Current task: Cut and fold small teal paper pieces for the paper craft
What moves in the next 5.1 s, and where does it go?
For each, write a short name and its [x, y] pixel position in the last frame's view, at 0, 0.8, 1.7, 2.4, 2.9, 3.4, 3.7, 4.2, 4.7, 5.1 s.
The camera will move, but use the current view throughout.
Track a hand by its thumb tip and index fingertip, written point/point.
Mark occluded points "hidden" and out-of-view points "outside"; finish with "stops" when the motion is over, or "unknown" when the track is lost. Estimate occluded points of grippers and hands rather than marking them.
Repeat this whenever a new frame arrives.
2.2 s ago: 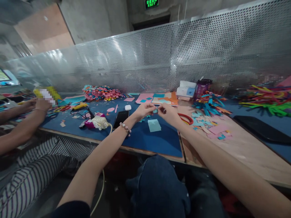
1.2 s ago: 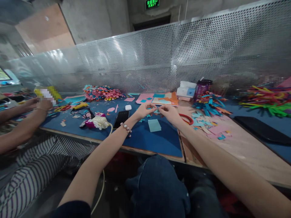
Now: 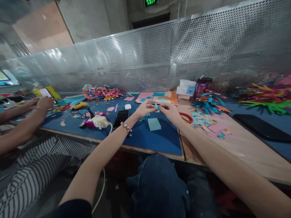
left hand: [158, 110]/[156, 104] [156, 109]/[155, 107] [156, 109]/[155, 108] [157, 109]/[155, 107] [157, 109]/[156, 107] [157, 109]/[155, 107] [157, 110]/[156, 107] [158, 110]/[156, 109] [159, 111]/[157, 112] [157, 108]/[155, 109]

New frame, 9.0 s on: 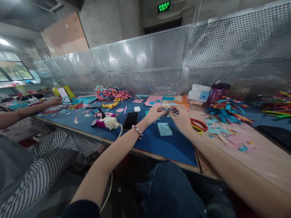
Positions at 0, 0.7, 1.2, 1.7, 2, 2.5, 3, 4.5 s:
left hand: [168, 112]/[168, 111] [168, 112]/[166, 116] [167, 110]/[167, 113] [167, 113]/[167, 115] [169, 114]/[169, 116] [169, 112]/[171, 117] [170, 114]/[170, 119] [166, 111]/[166, 117]
right hand: [170, 111]/[170, 109] [171, 112]/[171, 114] [168, 115]/[165, 116] [169, 111]/[167, 109] [169, 111]/[168, 113] [170, 111]/[169, 111] [169, 113]/[168, 114] [170, 112]/[168, 114]

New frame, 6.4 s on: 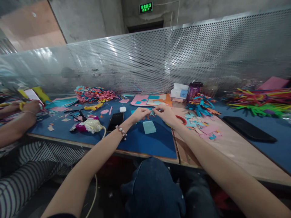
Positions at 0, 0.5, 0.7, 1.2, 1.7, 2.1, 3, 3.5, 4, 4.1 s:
right hand: [155, 110]/[153, 114] [154, 112]/[154, 115] [154, 112]/[153, 114] [152, 115]/[149, 110] [155, 108]/[154, 110] [154, 111]/[154, 113] [154, 110]/[155, 113] stops

